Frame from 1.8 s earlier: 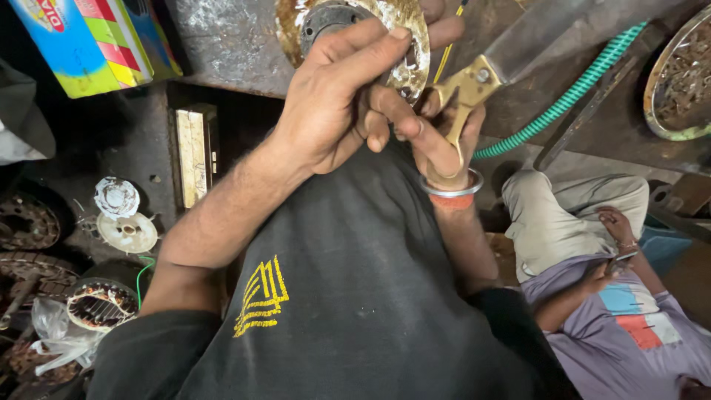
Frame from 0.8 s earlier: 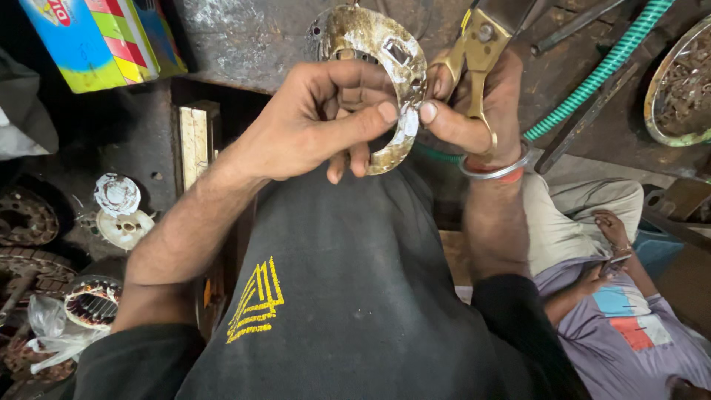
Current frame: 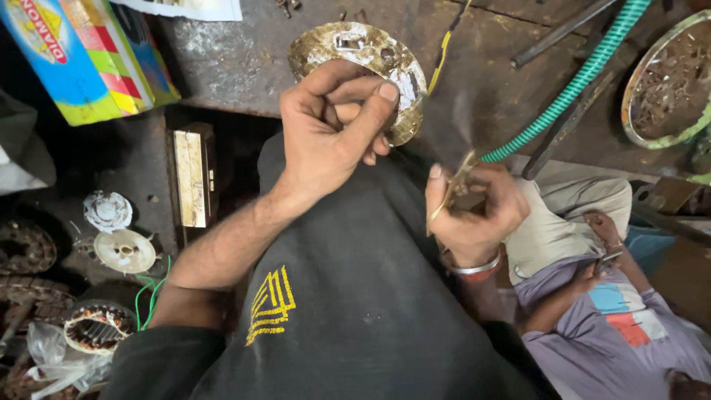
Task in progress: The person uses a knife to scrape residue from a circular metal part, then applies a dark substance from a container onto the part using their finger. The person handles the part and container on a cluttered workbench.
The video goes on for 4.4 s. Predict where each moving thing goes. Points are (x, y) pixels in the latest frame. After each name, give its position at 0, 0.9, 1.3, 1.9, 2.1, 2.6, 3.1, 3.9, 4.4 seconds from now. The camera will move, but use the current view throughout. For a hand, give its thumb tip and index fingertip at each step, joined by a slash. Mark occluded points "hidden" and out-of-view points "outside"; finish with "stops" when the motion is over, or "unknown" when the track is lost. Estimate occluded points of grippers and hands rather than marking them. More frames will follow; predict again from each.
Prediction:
brass-handled scissors: (464, 164) (460, 143) (462, 139) (457, 134) (458, 132) (463, 129) (465, 146) (501, 59) (501, 59)
white paper gasket ring: (361, 80) (377, 72) (381, 70) (372, 69) (371, 68) (372, 69) (375, 68) (341, 158) (321, 119)
left hand: (384, 96)/(377, 85) (396, 107)/(396, 85) (395, 103)/(390, 82) (396, 102)/(385, 76) (397, 101)/(388, 78) (399, 97)/(388, 70) (389, 83)/(376, 72) (321, 182)/(370, 153) (253, 62)/(299, 78)
right hand: (436, 167)/(467, 175) (445, 160)/(474, 166) (446, 151)/(474, 161) (448, 144)/(471, 157) (449, 141)/(471, 158) (454, 141)/(477, 155) (435, 146)/(456, 149) (402, 125)/(400, 77) (369, 90)/(359, 76)

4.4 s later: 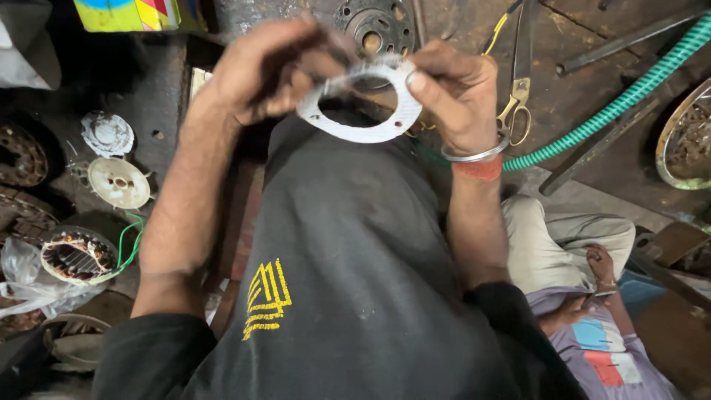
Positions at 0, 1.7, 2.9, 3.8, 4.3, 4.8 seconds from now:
white paper gasket ring: (359, 102) (422, 64) (418, 33) (419, 38) (416, 36) (418, 32)
round dark metal end cover: (372, 36) (424, 40) (439, 4) stops
left hand: (304, 30)/(344, 57) (378, 2)/outside (393, 18)/outside (419, 8)/outside unknown
right hand: (413, 83)/(407, 66) (466, 85)/(472, 75) (451, 20)/(461, 9) (453, 25)/(464, 13) (456, 37)/(459, 14) (443, 56)/(449, 32)

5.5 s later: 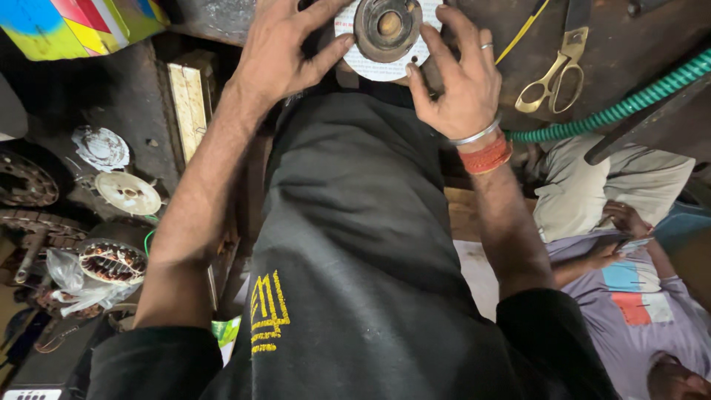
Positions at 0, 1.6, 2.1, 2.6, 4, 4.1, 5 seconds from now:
white paper gasket ring: (386, 30) hidden (395, 25) (389, 23) (407, 41) (408, 42) (389, 49)

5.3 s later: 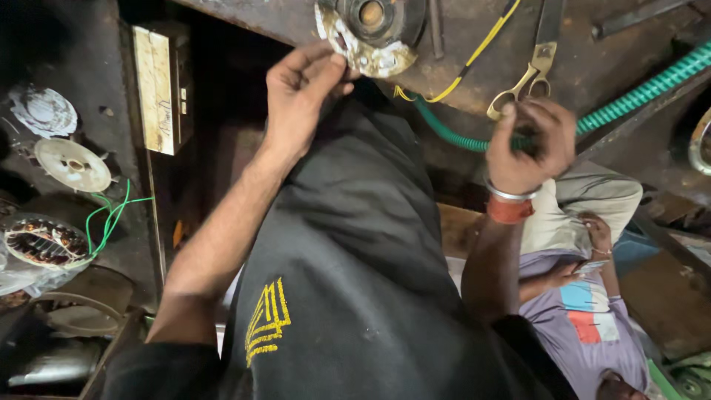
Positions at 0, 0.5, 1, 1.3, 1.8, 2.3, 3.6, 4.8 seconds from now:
white paper gasket ring: (362, 47) (381, 26) (382, 32) (384, 34) (383, 37) (380, 33) outside outside
short rusty metal rod: (435, 22) hidden hidden hidden hidden (438, 18) outside outside
left hand: (337, 60)/(341, 44) outside outside (352, 10)/outside (372, 1)/outside outside (351, 3)/outside outside
right hand: (507, 105)/(520, 104) (400, 33)/(420, 8) (429, 17)/(441, 5) (431, 26)/outside (434, 42)/(438, 11) (427, 63)/(431, 35) outside unknown

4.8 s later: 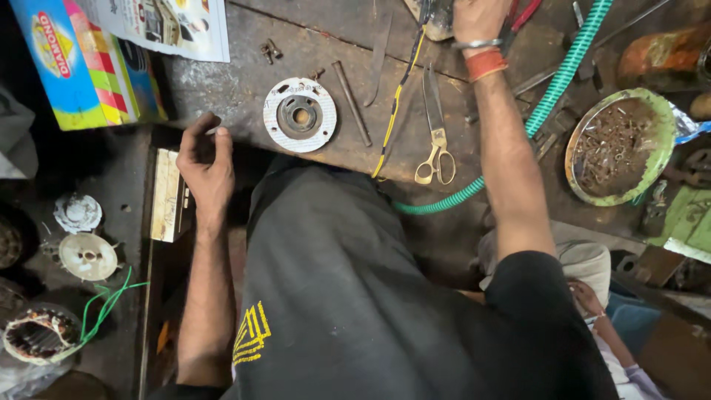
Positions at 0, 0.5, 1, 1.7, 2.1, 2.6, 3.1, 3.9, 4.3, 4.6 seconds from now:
left hand: (224, 129)/(213, 115) (210, 108)/(205, 93) outside outside outside outside outside outside outside outside

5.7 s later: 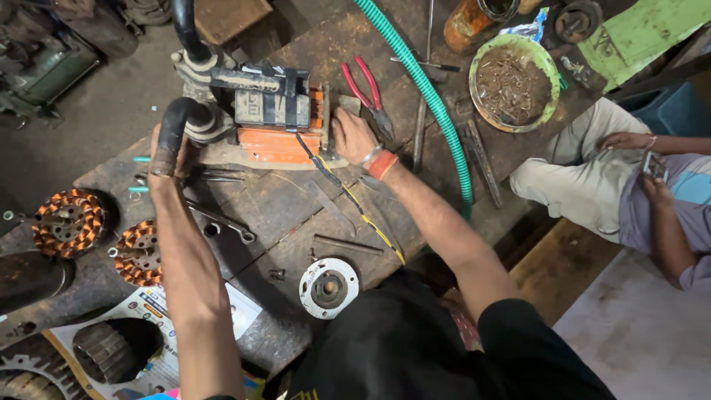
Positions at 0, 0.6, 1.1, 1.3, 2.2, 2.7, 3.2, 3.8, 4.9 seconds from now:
brass-handled scissors: (383, 191) (383, 191) (383, 191) (383, 191) (399, 206) (404, 190) (418, 186) stops
white paper gasket ring: (329, 288) (329, 288) (329, 288) (329, 288) (329, 288) (329, 288) (305, 310) (280, 344) (211, 393)
round dark metal end cover: (329, 289) (329, 289) (329, 289) (329, 289) (329, 289) (329, 289) (306, 312) (279, 348) (212, 393)
short rusty metal rod: (348, 244) (348, 244) (348, 244) (348, 244) (348, 244) (348, 244) (318, 267) (387, 203) (391, 166)
left hand: (187, 120)/(192, 125) (180, 125)/(186, 121) (186, 126)/(192, 118) (191, 127)/(186, 122) (149, 192)/(144, 189) (265, 330)/(245, 331) (331, 323)/(260, 307) (309, 346)/(237, 343) (155, 297)/(112, 276)
right hand: (333, 123)/(333, 115) (333, 115)/(334, 119) (339, 128)/(340, 114) (341, 135)/(342, 121) (385, 210)/(392, 187) (387, 192)/(392, 182) (331, 283)/(333, 265) (380, 228)/(384, 219) (367, 195)/(367, 189)

